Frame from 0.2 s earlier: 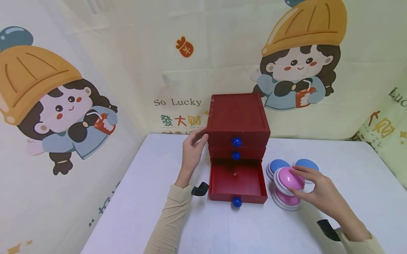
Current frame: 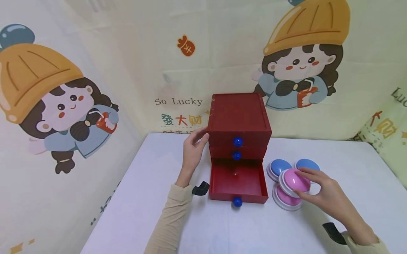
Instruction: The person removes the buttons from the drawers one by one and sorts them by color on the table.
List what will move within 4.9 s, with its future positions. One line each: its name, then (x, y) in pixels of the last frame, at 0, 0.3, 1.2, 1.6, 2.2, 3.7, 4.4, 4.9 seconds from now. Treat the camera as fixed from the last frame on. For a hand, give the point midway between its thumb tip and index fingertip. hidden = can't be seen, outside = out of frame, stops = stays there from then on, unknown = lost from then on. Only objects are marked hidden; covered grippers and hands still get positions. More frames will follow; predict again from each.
pink round button with white base: (294, 182) (301, 184) (317, 188) (319, 192) (319, 195) stops
right hand: (297, 185) (304, 186) (318, 190) (320, 194) (320, 198) (312, 188) (298, 187) (289, 187)

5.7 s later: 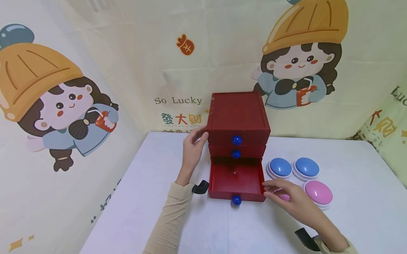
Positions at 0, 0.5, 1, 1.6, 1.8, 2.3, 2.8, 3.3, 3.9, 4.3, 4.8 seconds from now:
right hand: (265, 193) (254, 199) (248, 206) (241, 211) (240, 211) (237, 209) (237, 207) (237, 205) (237, 202) (238, 198) (237, 196)

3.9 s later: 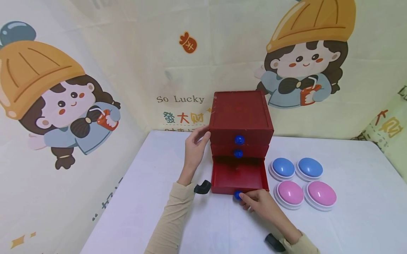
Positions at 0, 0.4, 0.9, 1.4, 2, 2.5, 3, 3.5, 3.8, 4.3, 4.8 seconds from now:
red drawer with blue knob: (240, 178) (240, 176) (240, 175) (240, 174) (239, 171) (239, 169) (239, 166) (239, 164) stops
right hand: (239, 202) (240, 199) (240, 196) (240, 195) (240, 189) (239, 184) (239, 179) (239, 174) (239, 171) (238, 169) (239, 168)

